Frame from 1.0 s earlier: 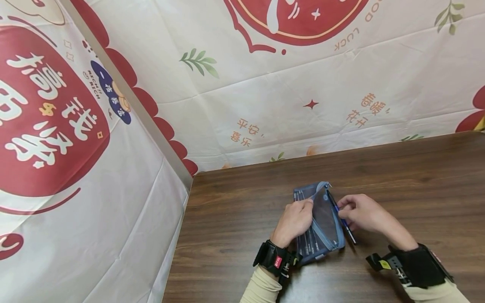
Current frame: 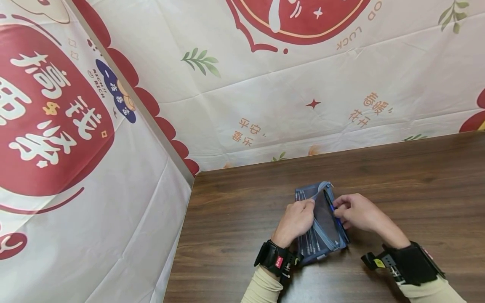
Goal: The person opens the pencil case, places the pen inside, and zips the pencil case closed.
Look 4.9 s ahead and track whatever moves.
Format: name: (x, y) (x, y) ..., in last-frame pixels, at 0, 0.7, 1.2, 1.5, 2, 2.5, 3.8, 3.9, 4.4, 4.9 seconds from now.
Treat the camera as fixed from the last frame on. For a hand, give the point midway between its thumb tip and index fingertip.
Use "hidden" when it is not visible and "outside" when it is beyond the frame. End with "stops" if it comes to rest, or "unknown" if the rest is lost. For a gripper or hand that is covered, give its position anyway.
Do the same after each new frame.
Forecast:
blue mesh pencil case: (321, 222) (320, 223) (320, 223) (319, 222) (316, 220) (315, 221) (331, 212) (333, 212) (334, 206) (337, 208)
left hand: (321, 206) (322, 204) (322, 195) (320, 194) (316, 201) (317, 194) (297, 192) (298, 191) (301, 191) (307, 202)
right hand: (341, 211) (342, 210) (356, 230) (353, 243) (337, 244) (343, 241) (383, 227) (385, 226) (388, 213) (384, 200)

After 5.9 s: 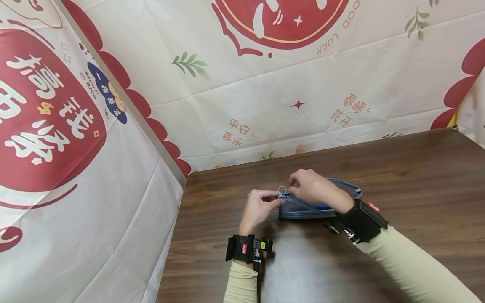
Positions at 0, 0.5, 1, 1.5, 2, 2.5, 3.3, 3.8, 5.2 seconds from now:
right hand: (296, 189) (285, 192) (291, 191) (299, 191) (309, 188) (321, 186) (332, 184) (342, 182) unknown

